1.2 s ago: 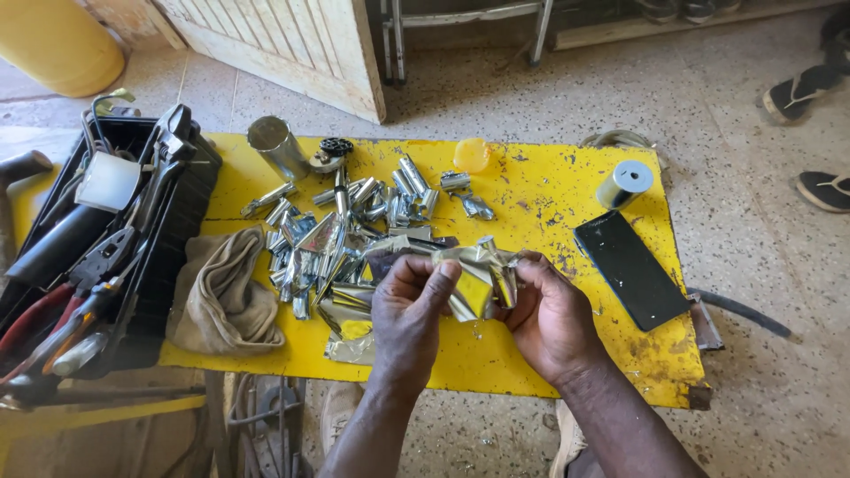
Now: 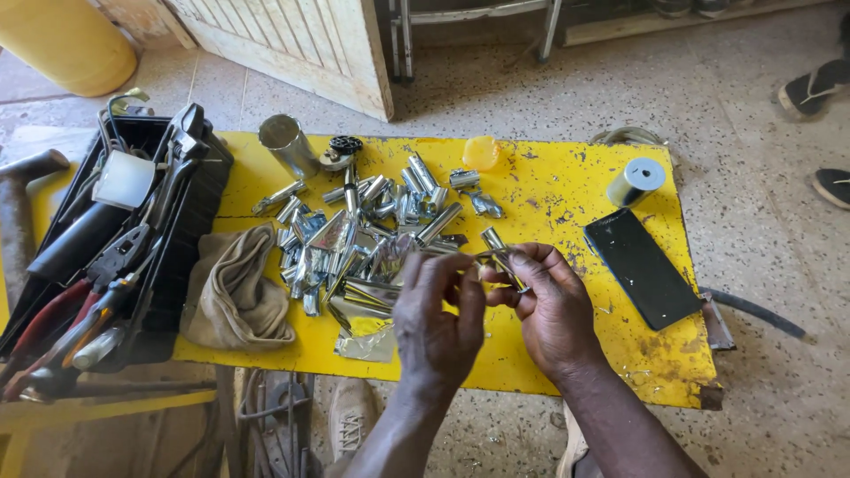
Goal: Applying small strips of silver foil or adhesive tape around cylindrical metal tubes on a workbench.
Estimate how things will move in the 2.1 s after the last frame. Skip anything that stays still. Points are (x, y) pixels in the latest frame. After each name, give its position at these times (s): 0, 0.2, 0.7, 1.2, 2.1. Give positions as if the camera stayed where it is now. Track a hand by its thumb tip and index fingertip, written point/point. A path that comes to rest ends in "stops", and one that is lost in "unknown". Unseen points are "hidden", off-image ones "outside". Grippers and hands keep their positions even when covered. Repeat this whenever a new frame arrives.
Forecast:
silver foil-wrapped tube: (502, 258) (495, 253) (477, 256) (497, 249) (509, 247)
small silver foil strip: hidden hidden hidden (466, 254) (444, 227)
left hand: (469, 271)/(467, 257) (486, 270)/(489, 266) (479, 269)/(471, 258) (455, 261)/(459, 257) (449, 257)/(441, 245)
right hand: (523, 257)/(517, 253) (522, 261)/(508, 252) (492, 274)/(499, 256) (504, 263)/(504, 244) (520, 253)/(510, 231)

